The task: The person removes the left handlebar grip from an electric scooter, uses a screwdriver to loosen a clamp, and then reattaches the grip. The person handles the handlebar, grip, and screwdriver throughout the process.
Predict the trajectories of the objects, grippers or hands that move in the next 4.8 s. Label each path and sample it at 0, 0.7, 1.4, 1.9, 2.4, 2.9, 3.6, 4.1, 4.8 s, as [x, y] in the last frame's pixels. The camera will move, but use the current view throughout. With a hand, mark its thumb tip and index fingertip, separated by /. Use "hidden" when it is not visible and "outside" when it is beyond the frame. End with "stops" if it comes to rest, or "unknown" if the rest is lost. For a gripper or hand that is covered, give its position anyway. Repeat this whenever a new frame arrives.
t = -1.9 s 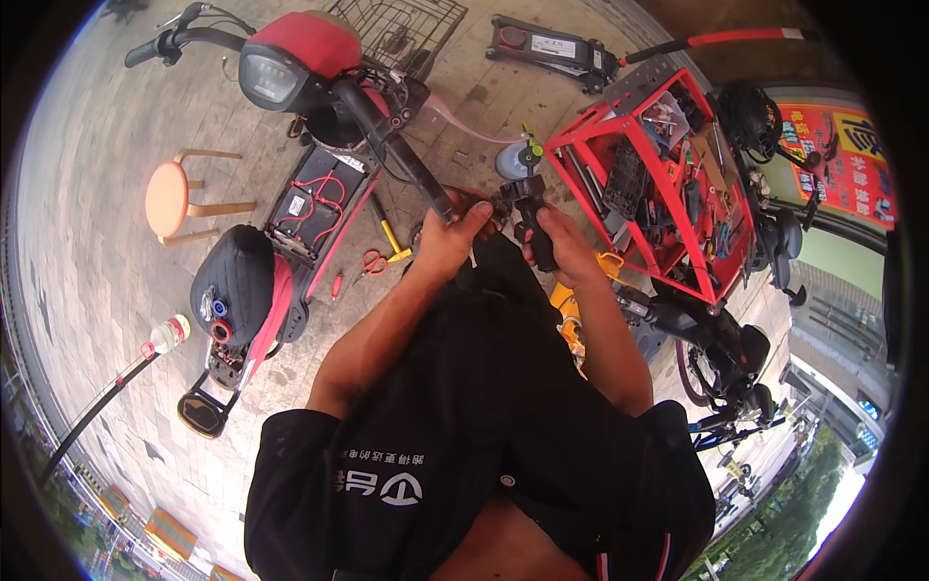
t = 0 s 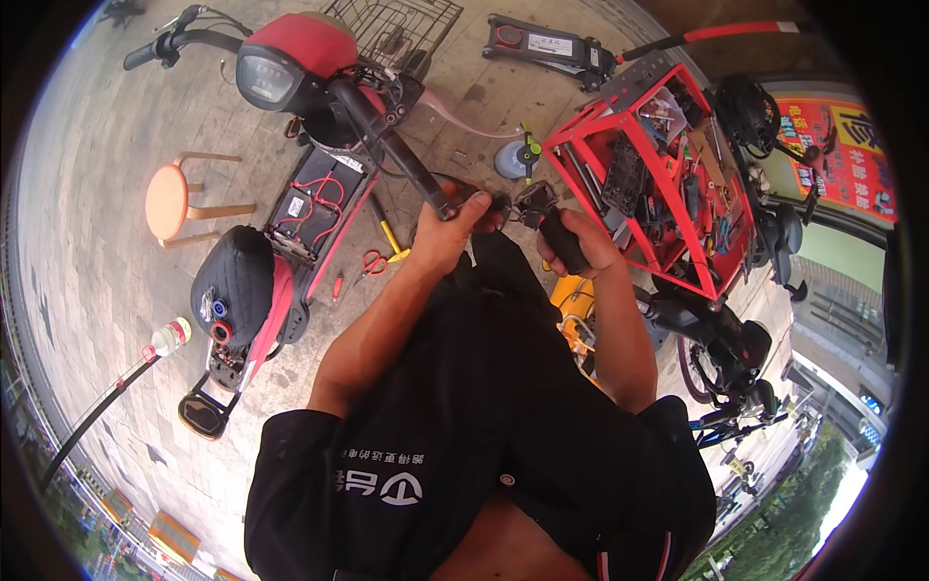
black throttle grip with collar: [552, 228] [544, 250] [547, 260] [549, 256] [555, 252] [576, 247] [577, 241] [595, 208] [589, 208]
right hand: [568, 203]/[540, 229] [560, 224]/[519, 255] [579, 245]/[514, 258] [581, 259]/[516, 248] [585, 262]/[523, 248] [596, 275]/[555, 235] [595, 270]/[550, 222] [609, 228]/[582, 185] [613, 216]/[570, 181]

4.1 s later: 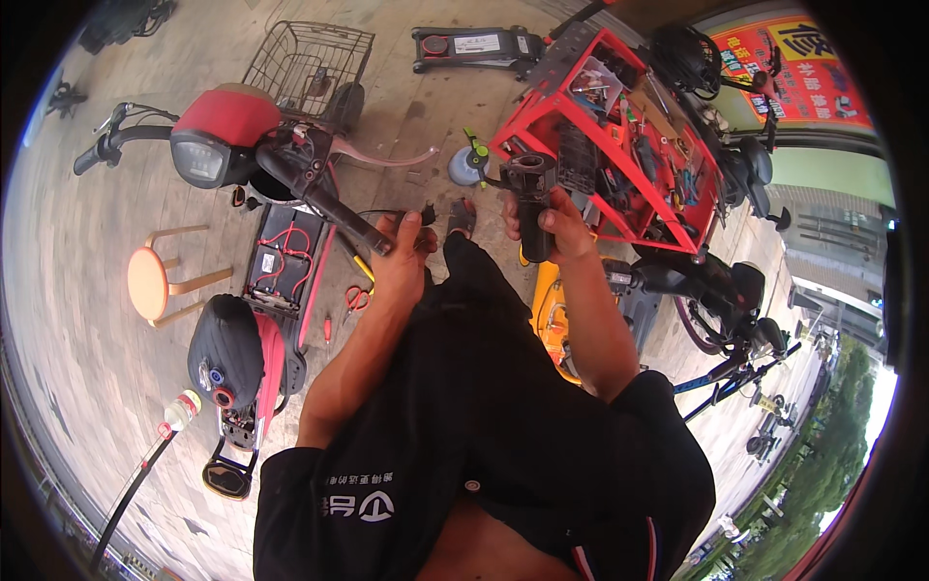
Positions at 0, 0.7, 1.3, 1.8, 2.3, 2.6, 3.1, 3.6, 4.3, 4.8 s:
black throttle grip with collar: [531, 203] [525, 204] [508, 223] [484, 224] [469, 227] stops
small black switch with wires: [427, 216] [426, 215] [447, 238] hidden hidden hidden hidden hidden hidden hidden
left hand: [414, 215]/[410, 215] [411, 214]/[409, 215] [430, 224]/[428, 213] [445, 232]/[445, 216] [446, 226]/[442, 221] [430, 220]/[439, 218] [418, 212]/[441, 220] [418, 213]/[450, 231] [413, 212]/[449, 228] [412, 212]/[441, 228]
right hand: [548, 219]/[515, 184] [549, 207]/[503, 182] [531, 251]/[499, 214] [493, 246]/[484, 215] [476, 245]/[474, 212] [500, 221]/[497, 212] [502, 219]/[501, 197] [474, 232]/[484, 210] [476, 229]/[485, 204] [487, 223]/[492, 203]

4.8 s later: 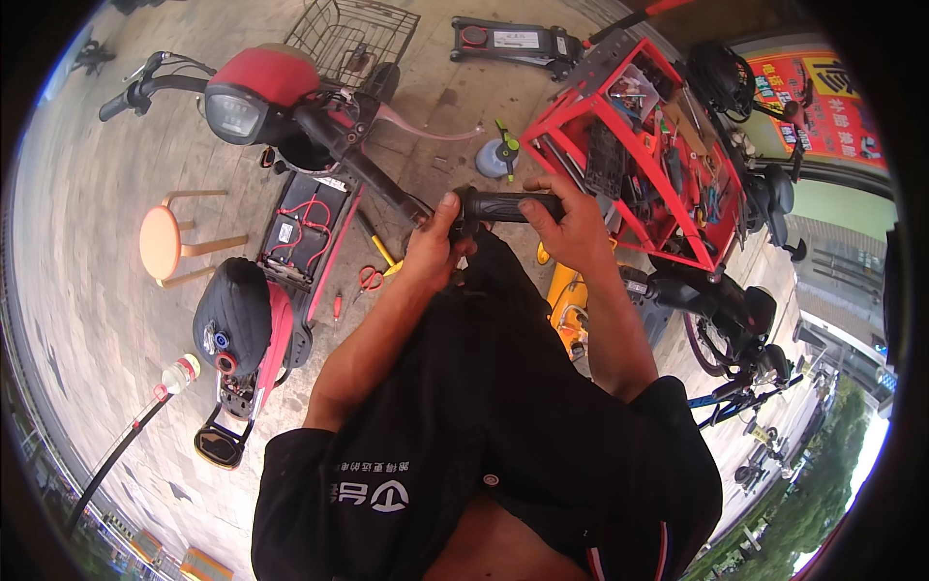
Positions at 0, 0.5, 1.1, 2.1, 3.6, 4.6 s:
black throttle grip with collar: [507, 206] [510, 203] [509, 204] [515, 202] [624, 138] [587, 158]
small black switch with wires: hidden hidden hidden hidden [466, 221] [486, 203]
left hand: [448, 190]/[475, 210] [450, 192]/[475, 210] [456, 195]/[470, 206] [452, 199]/[451, 184] [445, 179]/[441, 162] [475, 173]/[462, 155]
right hand: [524, 210]/[530, 190] [527, 204]/[533, 191] [533, 200]/[533, 190] [540, 222]/[546, 189] [652, 162]/[633, 156] [615, 150]/[597, 171]

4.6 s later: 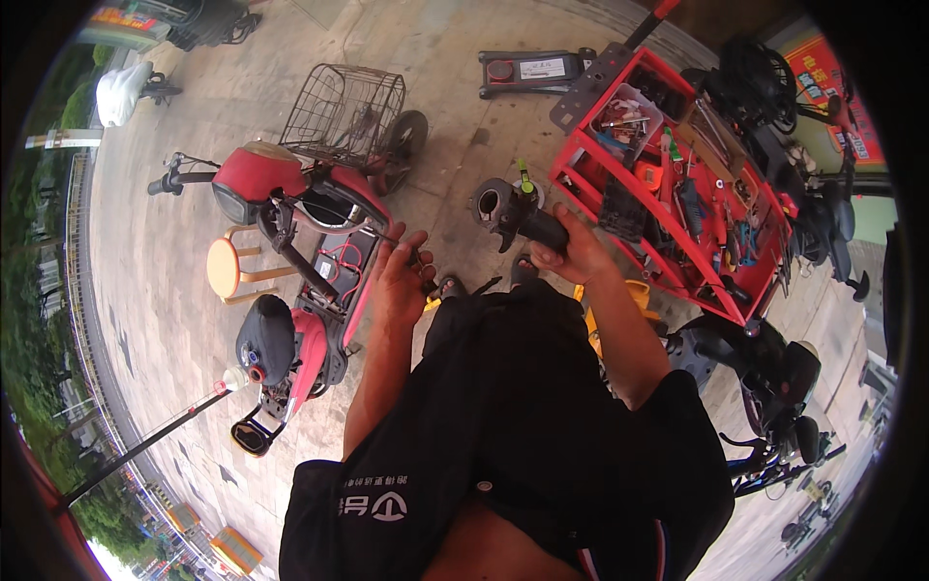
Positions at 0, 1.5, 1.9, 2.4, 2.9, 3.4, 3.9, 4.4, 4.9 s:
black throttle grip with collar: [521, 218] [484, 245] [484, 248] [482, 245] [473, 242] [467, 245] [462, 247] [451, 241] [449, 244]
small black switch with wires: [420, 272] [395, 297] [388, 297] [375, 297] [371, 282] [376, 282] [383, 272] stops
left hand: [402, 246]/[401, 227] [352, 267]/[381, 238] [343, 264]/[377, 234] [372, 294]/[371, 248] [366, 282]/[366, 261] [374, 283]/[376, 265] [379, 286]/[376, 263] stops
right hand: [558, 203]/[533, 231] [520, 235]/[498, 259] [522, 239]/[491, 254] [524, 235]/[503, 253] [521, 231]/[503, 247] [516, 231]/[499, 243] [511, 238]/[500, 236] [499, 239]/[492, 234] [494, 244]/[489, 240]

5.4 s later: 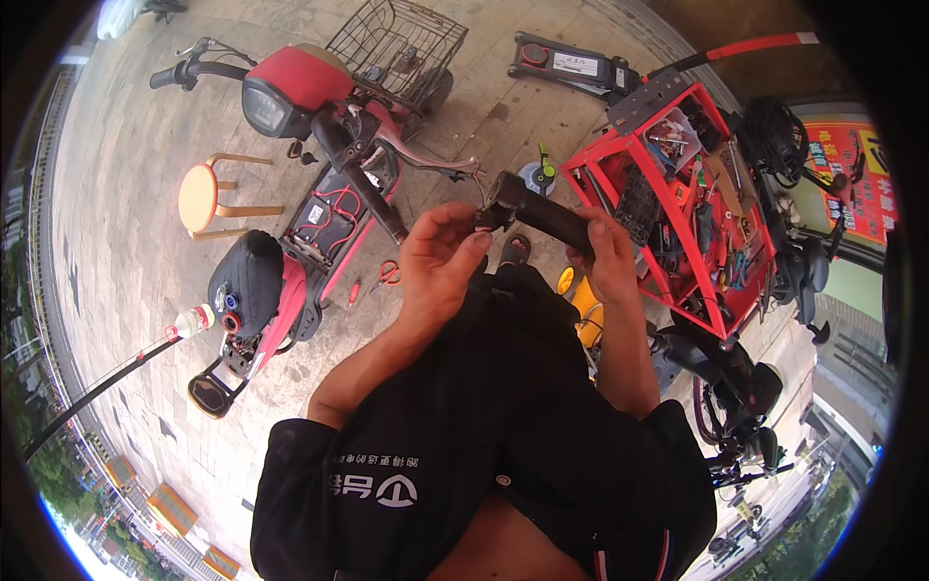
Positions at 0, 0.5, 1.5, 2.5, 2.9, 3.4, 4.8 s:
black throttle grip with collar: [541, 212] [543, 207] [547, 205] [559, 209] [562, 206] [557, 204] [553, 204]
small black switch with wires: [486, 219] [480, 225] [488, 228] [500, 236] [496, 232] [484, 233] [476, 239]
left hand: [484, 240]/[470, 207] [480, 243]/[471, 211] [487, 247]/[479, 217] [500, 257]/[492, 233] [497, 253]/[487, 223] [485, 249]/[472, 220] [479, 249]/[471, 228]
right hand: [594, 219]/[572, 219] [599, 216]/[572, 217] [604, 213]/[577, 215] [619, 216]/[589, 220] [623, 216]/[591, 220] [615, 212]/[583, 214] [610, 215]/[585, 212]

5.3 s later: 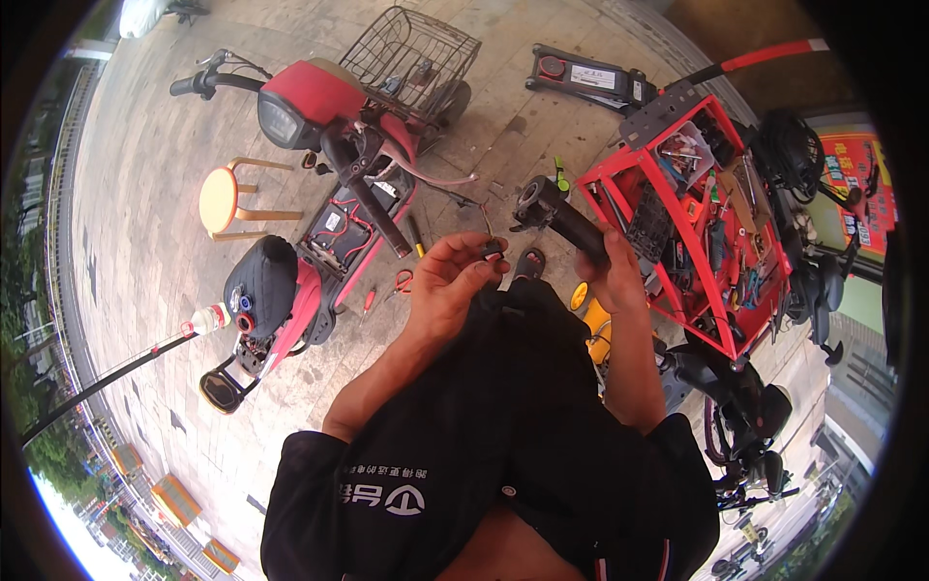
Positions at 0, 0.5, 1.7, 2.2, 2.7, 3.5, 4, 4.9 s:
black throttle grip with collar: [560, 218] [562, 219] [718, 280] stops
small black switch with wires: [492, 250] [478, 247] [456, 221] [473, 214] [469, 225] [474, 256] [489, 247] [455, 247]
plain black rubber grip: hidden hidden [735, 328] [735, 328] [729, 324] [726, 327] [757, 338] [785, 306]
left hand: [486, 268]/[483, 237] [472, 263]/[470, 235] [447, 217]/[450, 212] [463, 212]/[466, 210] [460, 225]/[462, 220] [467, 258]/[464, 245] [480, 249]/[478, 240] [441, 250]/[448, 240]
right hand: [614, 228]/[589, 227] [606, 228]/[579, 233] [709, 298]/[699, 288] [713, 296]/[697, 290] [730, 322]/[729, 327] [727, 334]/[731, 323] [747, 342]/[760, 330] [797, 297]/[801, 294]

